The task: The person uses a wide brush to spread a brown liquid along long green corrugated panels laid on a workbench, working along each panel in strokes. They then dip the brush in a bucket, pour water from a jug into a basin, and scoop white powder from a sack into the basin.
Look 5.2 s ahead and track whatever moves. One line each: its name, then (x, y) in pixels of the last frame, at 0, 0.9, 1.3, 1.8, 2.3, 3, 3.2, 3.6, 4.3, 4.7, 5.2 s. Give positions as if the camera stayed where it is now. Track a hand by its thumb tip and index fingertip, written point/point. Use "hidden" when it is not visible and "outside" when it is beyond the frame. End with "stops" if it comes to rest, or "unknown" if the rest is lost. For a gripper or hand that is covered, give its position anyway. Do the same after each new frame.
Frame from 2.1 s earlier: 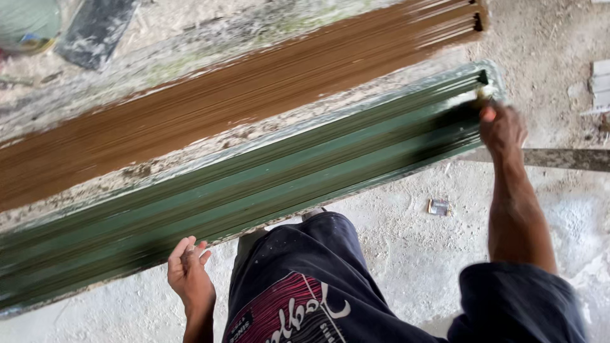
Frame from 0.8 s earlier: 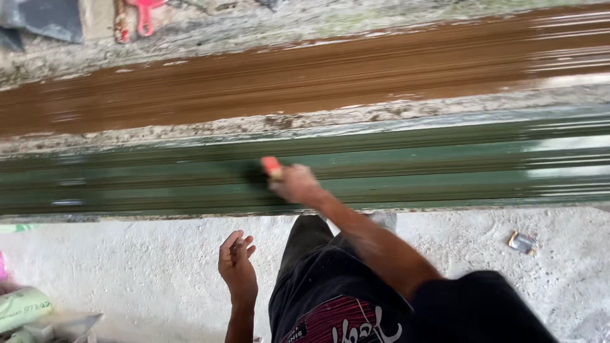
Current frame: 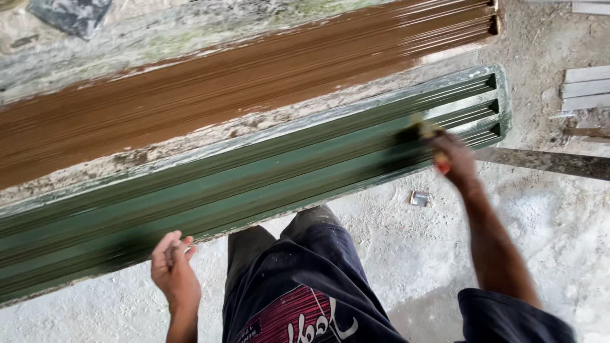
wide paintbrush with red-tipped handle: (432, 145) (133, 178) (197, 178) (465, 92) (483, 83) (381, 125) (464, 104) (398, 129) (469, 80) (318, 106) (123, 147)
left hand: (177, 245)/(173, 236) (149, 286)/(146, 276) (129, 303)/(124, 295) (199, 247)/(195, 238) (219, 239)/(214, 229) (230, 233)/(227, 224) (221, 229)/(217, 220) (229, 230)/(225, 220) (216, 249)/(210, 242) (178, 263)/(176, 256) outside
right hand: (431, 146)/(423, 138) (133, 189)/(145, 185) (223, 182)/(189, 171) (465, 100)/(456, 86) (473, 84)/(471, 76) (383, 129)/(380, 121) (456, 110)/(451, 99) (384, 139)/(399, 127) (446, 77)/(456, 77) (308, 96)/(318, 91) (109, 143)/(116, 137)

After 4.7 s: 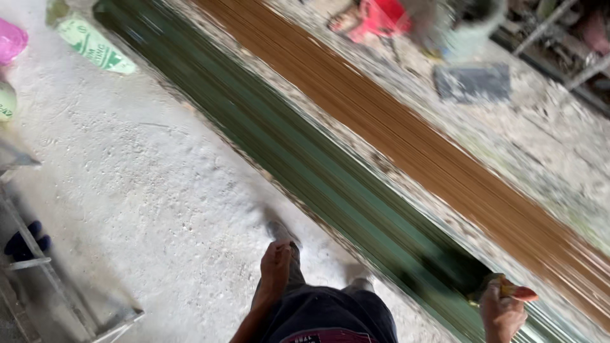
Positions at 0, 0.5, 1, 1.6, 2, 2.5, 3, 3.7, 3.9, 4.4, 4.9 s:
wide paintbrush with red-tipped handle: (498, 291) (364, 165) (235, 44) outside outside outside outside outside hidden hidden hidden
left hand: (286, 248)/(287, 242) (165, 213)/(168, 208) (121, 164)/(121, 162) (80, 142)/(79, 144) (70, 18)/(87, 26) (28, 65)/(25, 62) (41, 56)/(50, 59) outside outside outside/(17, 8) (5, 9)/(24, 11)
right hand: (497, 276)/(503, 281) (361, 156)/(363, 155) (238, 39)/(240, 38) outside outside outside outside outside outside outside outside

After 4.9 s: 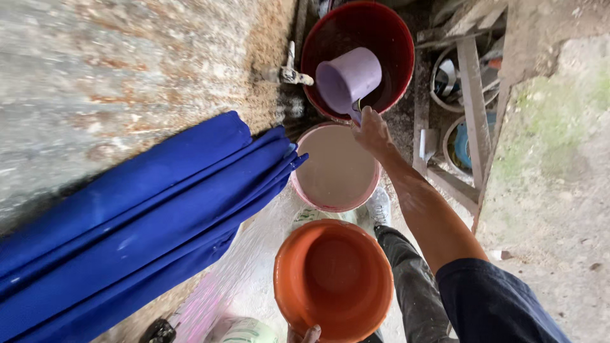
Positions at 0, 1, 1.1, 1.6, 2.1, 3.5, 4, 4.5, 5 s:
orange plastic basin: (334, 280) (329, 267) (330, 262) (331, 242) (328, 204) (309, 224) (316, 218) stops
purple plastic dipper jug: (349, 80) (373, 50) (369, 56) (352, 70) (342, 57) (326, 207) (371, 79) (351, 70) (331, 60)
left hand: (316, 324)/(300, 294) (319, 314)/(302, 284) (320, 309)/(302, 282) (323, 285)/(307, 273) (319, 242)/(311, 231) (326, 239)/(308, 218) (327, 246)/(312, 230) (326, 255)/(321, 249) (325, 252)/(321, 247)
right hand: (349, 120)/(364, 109) (383, 108)/(394, 77) (377, 111)/(389, 82) (350, 88)/(367, 97) (356, 76)/(369, 98) (366, 214)/(366, 205) (375, 125)/(392, 99) (353, 101)/(367, 95) (358, 72)/(362, 91)

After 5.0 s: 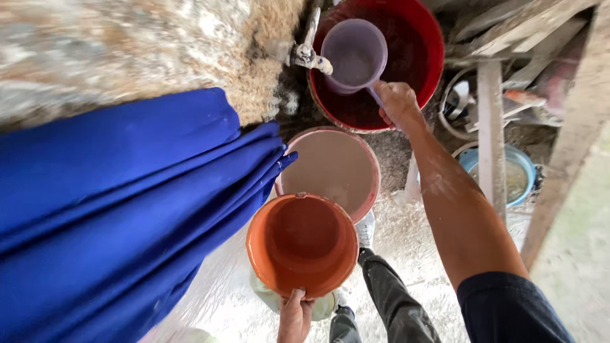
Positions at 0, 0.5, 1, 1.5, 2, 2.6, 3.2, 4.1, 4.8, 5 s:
orange plastic basin: (302, 245) (306, 226) (305, 225) (301, 224) (304, 227) (305, 229) (305, 222) (304, 224) (302, 233) (299, 237)
purple plastic dipper jug: (354, 56) (365, 99) (363, 174) (341, 194) (397, 96) (365, 73) (374, 151) (362, 165) (364, 76) (364, 76)
left hand: (303, 280)/(298, 273) (310, 268)/(298, 243) (309, 264)/(290, 232) (309, 265)/(294, 236) (307, 271)/(290, 243) (306, 269)/(294, 248) (308, 263)/(294, 234) (307, 266)/(296, 238) (303, 266)/(294, 249) (298, 264)/(294, 259)
right hand: (376, 78)/(375, 101) (390, 139)/(400, 150) (394, 221)/(413, 208) (372, 243)/(376, 232) (379, 158)/(400, 136) (377, 104)/(381, 115) (407, 204)/(422, 192) (384, 214)/(390, 216) (295, 164)/(304, 147) (286, 191)/(296, 179)

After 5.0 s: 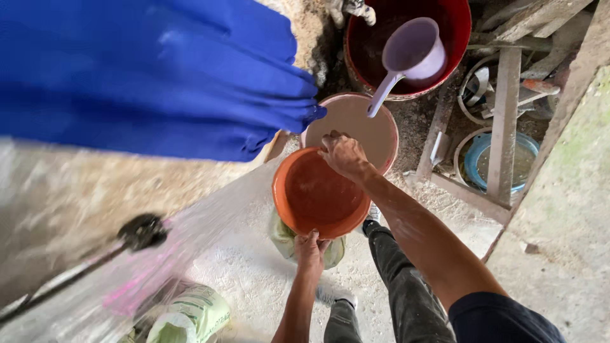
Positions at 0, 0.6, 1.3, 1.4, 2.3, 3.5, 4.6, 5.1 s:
orange plastic basin: (321, 193) (281, 281) (179, 324) (172, 312) (173, 283) stops
open pale green sack of white powder: (191, 316) (191, 316) (191, 316) (191, 316) (198, 304) (206, 291) (192, 294) (199, 283)
left hand: (317, 219)/(314, 214) (258, 308)/(260, 302) outside (179, 330)/(181, 330) (202, 328)/(215, 315) (217, 330)/(220, 322) (181, 338)/(181, 331) outside/(188, 333)
right hand: (315, 150)/(324, 141) (299, 235)/(315, 228) (173, 286)/(186, 276) (169, 279)/(180, 269) (144, 309)/(153, 293) (196, 294)/(203, 297) (164, 320)/(152, 311) (130, 287)/(143, 276)

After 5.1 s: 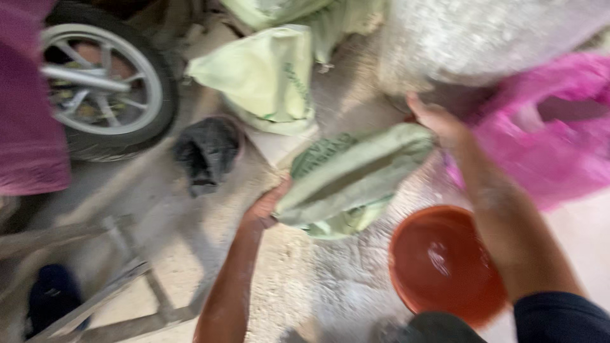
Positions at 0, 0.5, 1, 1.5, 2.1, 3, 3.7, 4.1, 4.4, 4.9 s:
open pale green sack of white powder: (349, 179) (354, 175) (341, 173) (327, 164) (347, 163) (335, 182) (348, 169) (347, 173) (351, 194) (350, 191)
left hand: (284, 171)/(296, 170) (337, 140)/(332, 145) (309, 186)/(298, 189) (305, 181)/(302, 171) (320, 219)/(312, 216) (281, 155)/(287, 175) (335, 207)/(324, 207) (329, 210)/(327, 206) (342, 225)/(339, 218) (339, 223)/(339, 233)
right hand: (428, 92)/(426, 115) (396, 195)/(372, 189) (373, 140)/(378, 145) (347, 106)/(351, 106) (394, 152)/(379, 149) (394, 104)/(401, 115) (322, 159)/(330, 139) (335, 174)/(332, 170) (339, 197)/(336, 202) (355, 183)/(341, 197)

